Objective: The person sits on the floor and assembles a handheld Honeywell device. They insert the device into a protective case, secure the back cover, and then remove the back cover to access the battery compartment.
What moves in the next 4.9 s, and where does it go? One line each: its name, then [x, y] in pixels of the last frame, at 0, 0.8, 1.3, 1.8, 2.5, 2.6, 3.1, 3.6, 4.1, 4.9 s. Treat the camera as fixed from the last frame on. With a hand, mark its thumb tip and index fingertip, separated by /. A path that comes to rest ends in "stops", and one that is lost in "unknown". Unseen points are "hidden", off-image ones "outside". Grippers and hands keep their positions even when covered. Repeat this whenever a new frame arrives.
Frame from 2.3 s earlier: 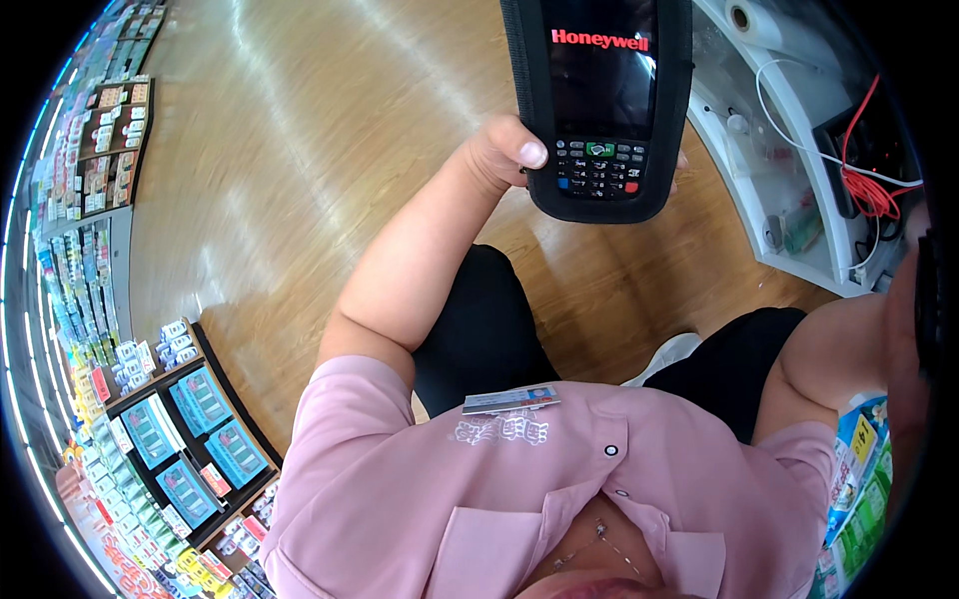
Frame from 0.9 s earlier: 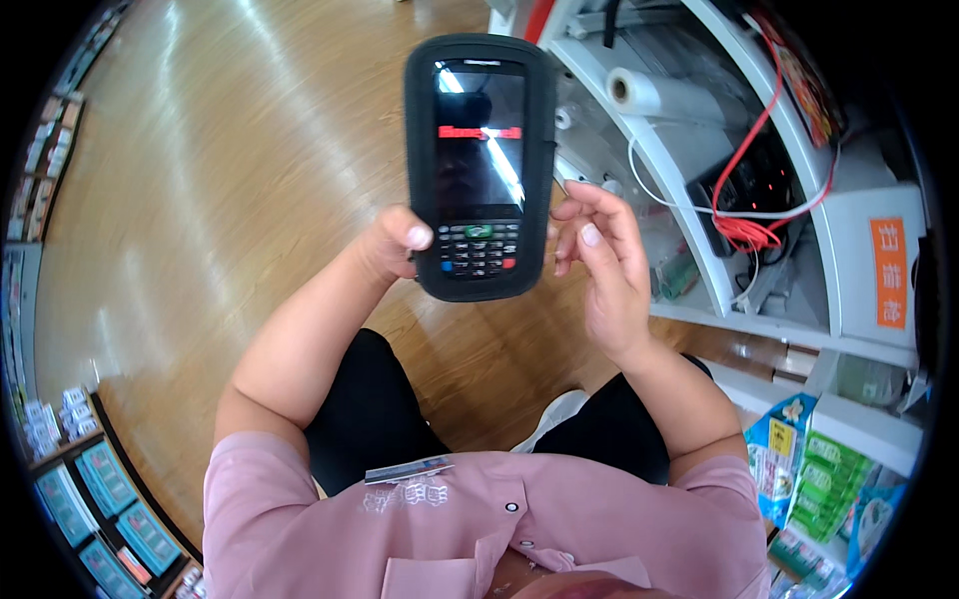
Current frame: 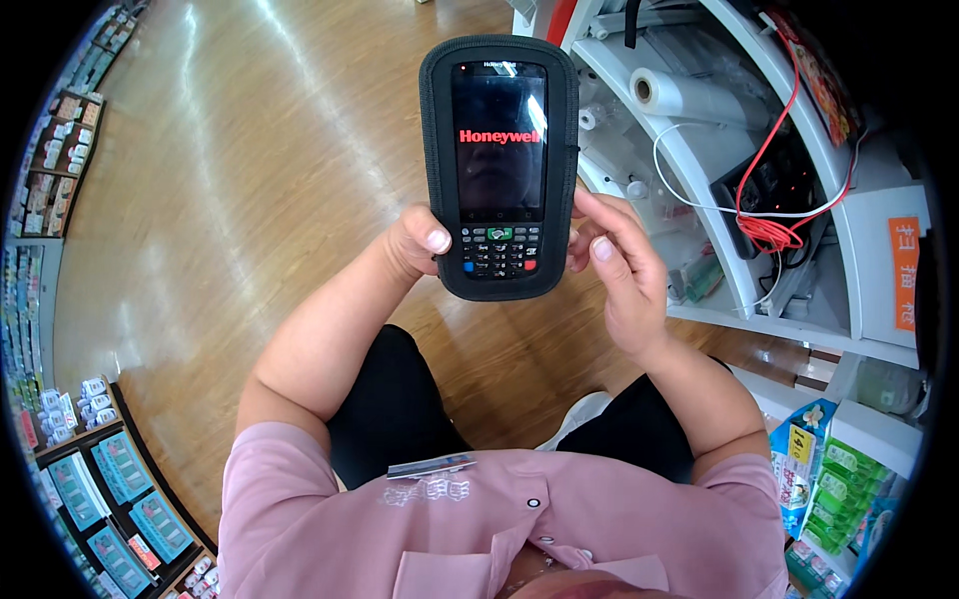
Honeywell handheld scanner: [501, 169] [513, 177] [511, 175] [514, 177] [504, 180] [508, 182] [530, 201] [529, 201] [519, 188] [483, 151]
black protective case with strap: [499, 171] [513, 179] [511, 177] [514, 179] [502, 181] [506, 184] [528, 202] [529, 202] [518, 189] [483, 155]
left hand: [447, 244]/[559, 182] [461, 248]/[568, 195] [460, 236]/[563, 195] [458, 237]/[559, 192] [450, 252]/[562, 193] [453, 256]/[563, 192] [469, 272]/[564, 202] [470, 276]/[577, 218] [471, 255]/[570, 197] [390, 134]/[526, 122]
right hand: [601, 242]/[577, 192] [603, 247]/[581, 204] [597, 240]/[578, 196] [598, 243]/[579, 198] [608, 255]/[588, 206] [609, 260]/[597, 209] [564, 289]/[563, 221] [614, 250]/[629, 167] [627, 230]/[610, 205] [532, 261]/[517, 240]

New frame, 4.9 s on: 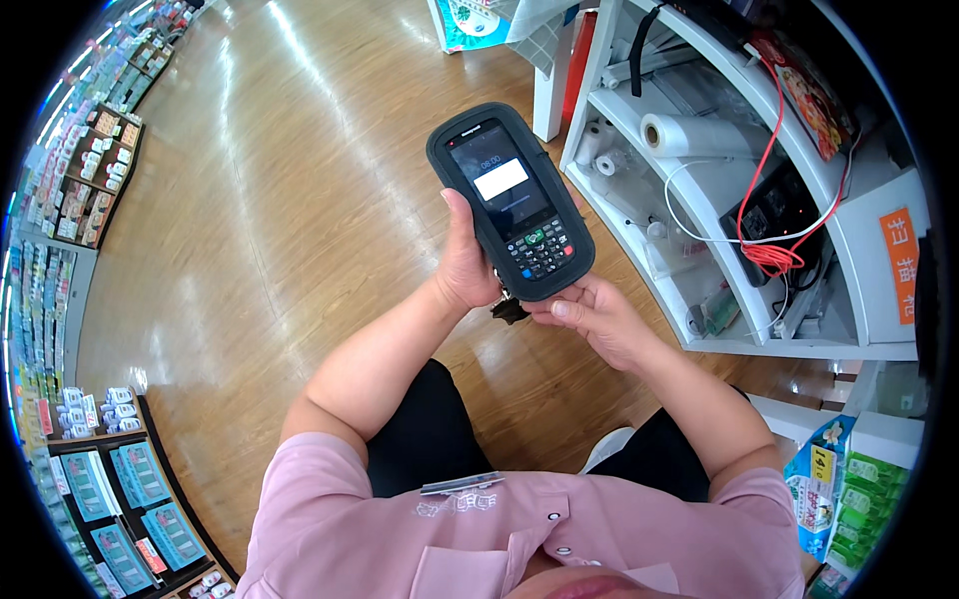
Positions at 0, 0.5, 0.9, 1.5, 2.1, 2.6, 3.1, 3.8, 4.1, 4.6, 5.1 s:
Honeywell handheld scanner: [511, 201] [516, 211] [516, 215] [493, 200] [501, 237] [498, 250] [524, 287] [555, 280] [553, 271] [536, 292] [545, 286]
black protective case with strap: [511, 204] [515, 213] [513, 216] [496, 208] [507, 243] [508, 257] [524, 290] [560, 281] [560, 273] [537, 293] [549, 283]
left hand: [433, 185]/[546, 174] [420, 210]/[562, 184] [419, 220]/[564, 188] [455, 204]/[528, 161] [448, 183]/[453, 165] [437, 178]/[440, 159] [497, 248]/[482, 220] [504, 255]/[515, 216] [503, 244]/[512, 207] [485, 256]/[492, 214] [490, 259]/[482, 245]
right hand: [555, 296]/[542, 279] [559, 297]/[548, 283] [558, 302]/[556, 259] [595, 272]/[548, 276] [578, 299]/[538, 296] [567, 299]/[540, 299] [585, 304]/[554, 310] [624, 286]/[598, 295] [624, 277]/[601, 284] [608, 319]/[578, 314] [610, 311]/[580, 293]

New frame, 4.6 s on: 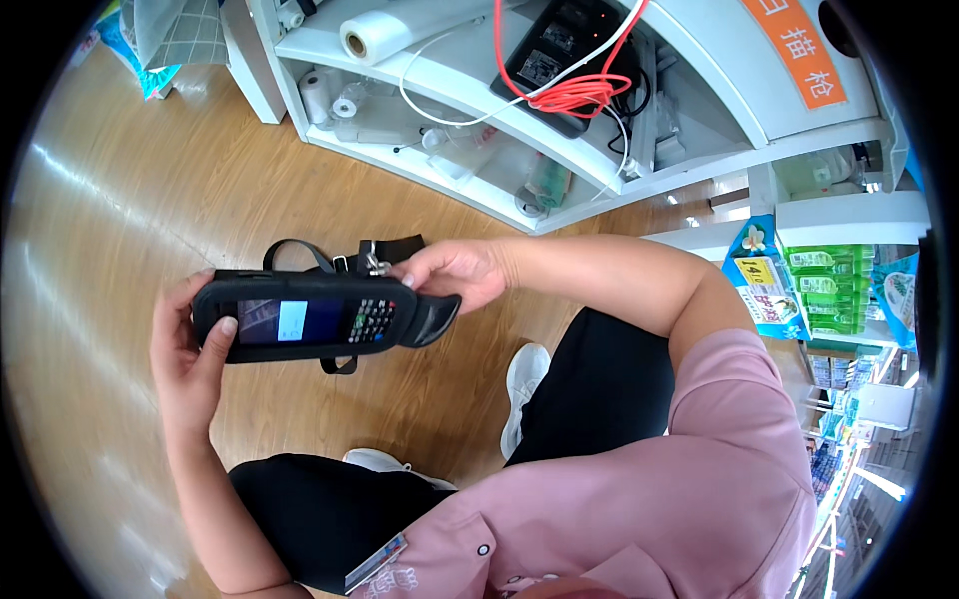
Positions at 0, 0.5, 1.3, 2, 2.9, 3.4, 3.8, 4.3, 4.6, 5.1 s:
Honeywell handheld scanner: [304, 319] [318, 298] [337, 276] [372, 234] [327, 284] [331, 287] [330, 282] [345, 289] [330, 289] [312, 288]
black protective case with strap: [312, 314] [324, 287] [295, 272] [333, 322] [386, 356] stops
left hand: [230, 322]/[207, 271] [243, 314]/[225, 308] [216, 271]/[215, 283] [295, 292]/[286, 289] [224, 263]/[370, 228] [239, 259]/[370, 240] [236, 252]/[373, 239] [255, 250]/[384, 248] [236, 254]/[373, 247] [265, 257]/[325, 221]
right hand: [409, 286]/[372, 303] [408, 272]/[368, 270] [408, 226]/[383, 264] [459, 194]/[371, 226] [327, 244]/[299, 150] [337, 247]/[296, 183] [332, 236]/[305, 179] [356, 249]/[323, 193] [337, 236]/[308, 178] [324, 291]/[306, 189]

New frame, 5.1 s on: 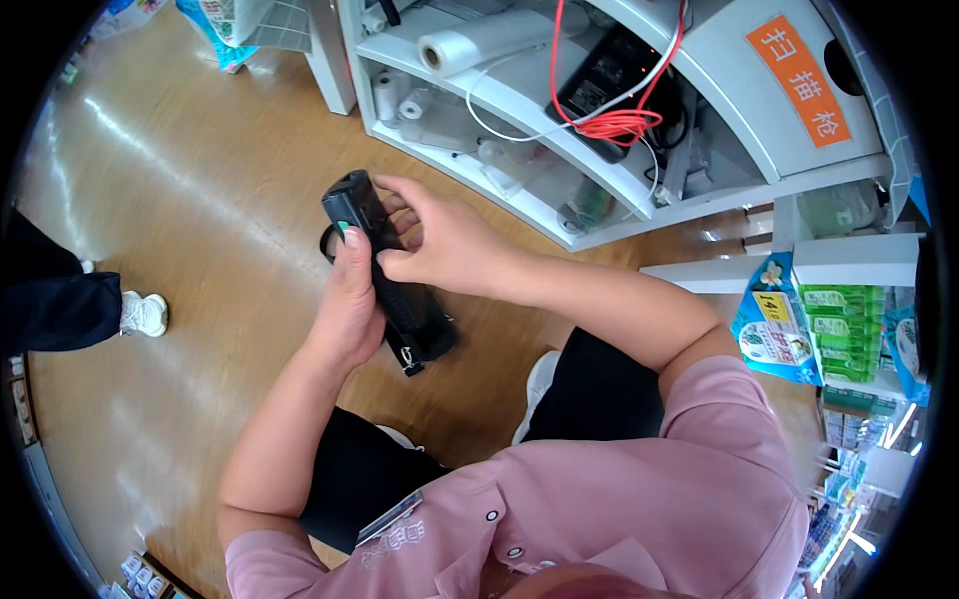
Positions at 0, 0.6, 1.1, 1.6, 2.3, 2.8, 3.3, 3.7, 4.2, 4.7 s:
Honeywell handheld scanner: [378, 255] [333, 246] [357, 248] [348, 245] [398, 286] [388, 279] [352, 263] [340, 266] stops
black back cover: [402, 280] [423, 224] [444, 113] [398, 231] stops
black rectangular battery: hidden [358, 251] [372, 260] [356, 258] [408, 306] [400, 217] [493, 115] [538, 74] stops
left hand: [346, 220]/[395, 203] [281, 209]/[345, 216] [294, 207]/[382, 203] [287, 198]/[379, 193] [347, 217]/[415, 225] [348, 216]/[420, 237] [309, 214]/[385, 229] [297, 215]/[374, 227] [292, 211]/[372, 218] [292, 212]/[379, 218]
right hand: [387, 259]/[383, 173] [429, 184]/[432, 184] [471, 141]/[458, 132] [414, 283]/[383, 239] [419, 327]/[377, 300] [409, 257]/[384, 245] [506, 101]/[503, 85] [446, 176]/[461, 154] [676, 109]/[664, 115] [620, 102]/[628, 85]

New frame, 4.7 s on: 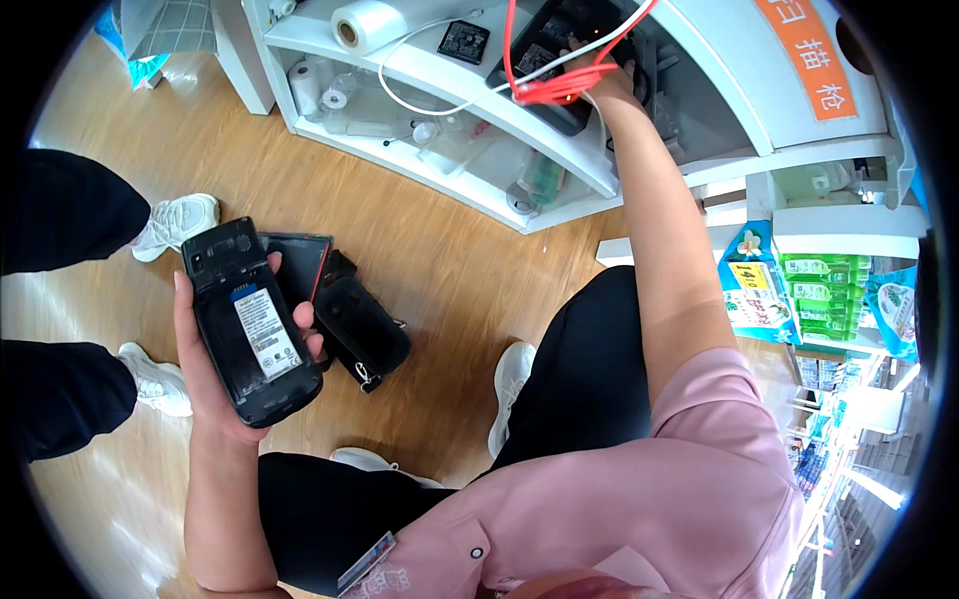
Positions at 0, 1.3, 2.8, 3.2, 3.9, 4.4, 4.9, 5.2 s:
Honeywell handheld scanner: [250, 322] [258, 319] [266, 305] [261, 324] [261, 320] [261, 313] [267, 296] [264, 293]
black rectangular battery: hidden hidden hidden hidden [557, 67] [570, 50] [452, 237] [280, 343]
coiled red cable: [563, 84] [490, 38] stops
left hand: [180, 271]/[279, 254] [188, 268]/[282, 256] [196, 259]/[287, 252] [185, 274]/[281, 264] [190, 269]/[283, 259] [188, 264]/[284, 248] [190, 263]/[286, 233] [190, 262]/[278, 224]
right hand: [563, 61]/[570, 42] [522, 31]/[546, 13] [515, 100]/[546, 58] [525, 92]/[540, 64] [546, 90]/[535, 59] [561, 47]/[560, 23] [480, 261]/[484, 208] [317, 350]/[305, 351]

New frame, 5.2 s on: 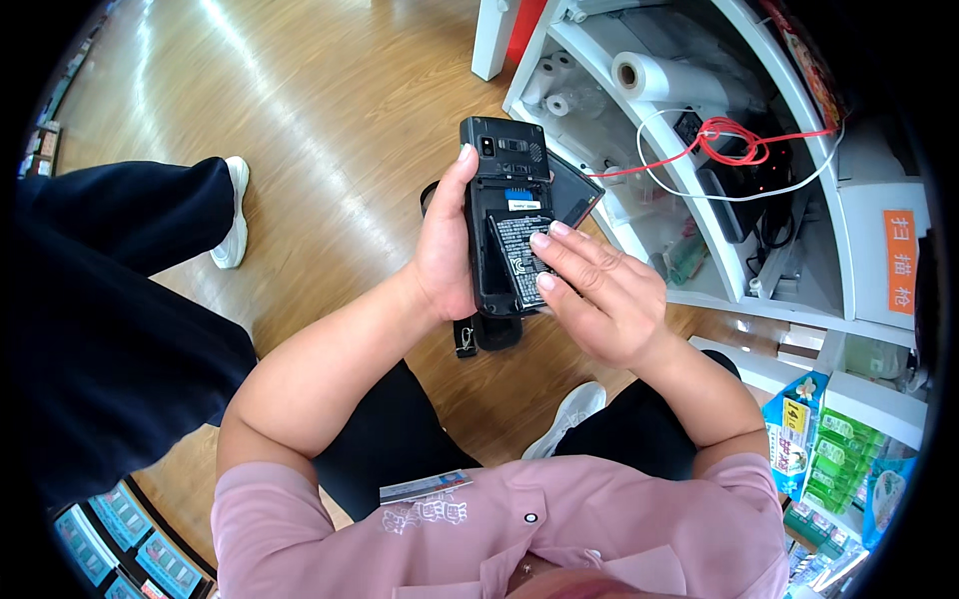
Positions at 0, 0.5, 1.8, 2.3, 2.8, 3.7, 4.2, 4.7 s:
Honeywell handheld scanner: [509, 216] [508, 222] [588, 199] [573, 215] [576, 212] [573, 210] stops
left hand: [458, 146]/[553, 175] [467, 149]/[552, 186] [537, 219]/[522, 191] [552, 269]/[553, 215] [553, 271]/[550, 212] [554, 265]/[553, 212] stops
right hand: [550, 284]/[548, 279] [531, 297]/[530, 261] [622, 241]/[597, 181] [616, 265]/[587, 202] [623, 270]/[592, 196] [615, 262]/[585, 186] stops

